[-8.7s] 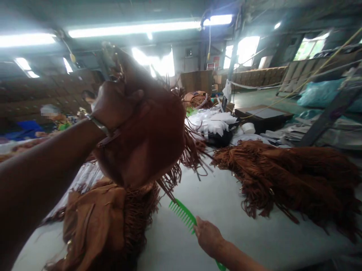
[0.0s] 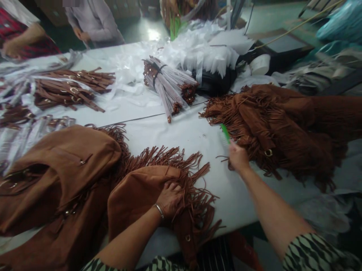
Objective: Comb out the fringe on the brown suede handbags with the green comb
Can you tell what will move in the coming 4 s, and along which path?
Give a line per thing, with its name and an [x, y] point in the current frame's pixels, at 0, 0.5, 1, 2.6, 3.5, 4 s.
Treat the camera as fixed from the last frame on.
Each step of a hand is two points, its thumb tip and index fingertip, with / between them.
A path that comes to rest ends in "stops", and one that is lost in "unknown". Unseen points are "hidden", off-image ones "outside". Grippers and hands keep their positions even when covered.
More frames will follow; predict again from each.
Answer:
green plastic comb: [227, 137] [213, 169] [196, 208] [243, 199] [197, 173] [220, 158]
brown suede fringed handbag: [156, 199] [152, 199] [153, 204] hidden [164, 190] [163, 186]

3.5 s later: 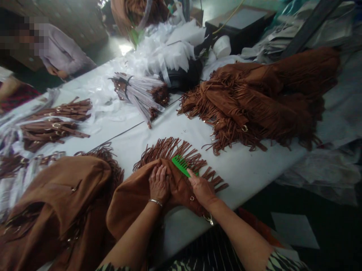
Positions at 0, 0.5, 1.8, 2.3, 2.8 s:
green plastic comb: [184, 168] [202, 147] [172, 175] [200, 132] [194, 180]
brown suede fringed handbag: [156, 192] [154, 189] [138, 203] [135, 204] [130, 202]
left hand: [168, 175]/[166, 166] [167, 177]/[167, 167] [177, 187]/[174, 178] [175, 188]/[173, 175] [174, 189]/[172, 176]
right hand: [193, 176]/[190, 166] [211, 154]/[207, 146] [180, 187]/[177, 177] [204, 144]/[203, 137] [199, 194]/[198, 183]

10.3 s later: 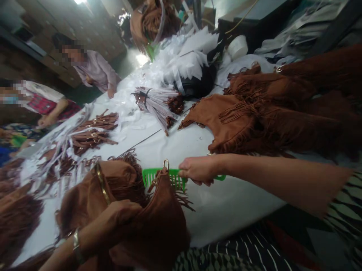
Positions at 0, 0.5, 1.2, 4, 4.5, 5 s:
green plastic comb: [178, 178] [182, 167] [168, 166] [160, 194] [202, 199] [214, 203]
brown suede fringed handbag: [150, 226] [156, 219] [163, 211] hidden hidden [154, 179]
right hand: [184, 175]/[189, 181] [191, 166]/[191, 169] [187, 167]/[185, 167] [177, 200]/[179, 204] [206, 200]/[204, 202] [218, 202]/[217, 205]

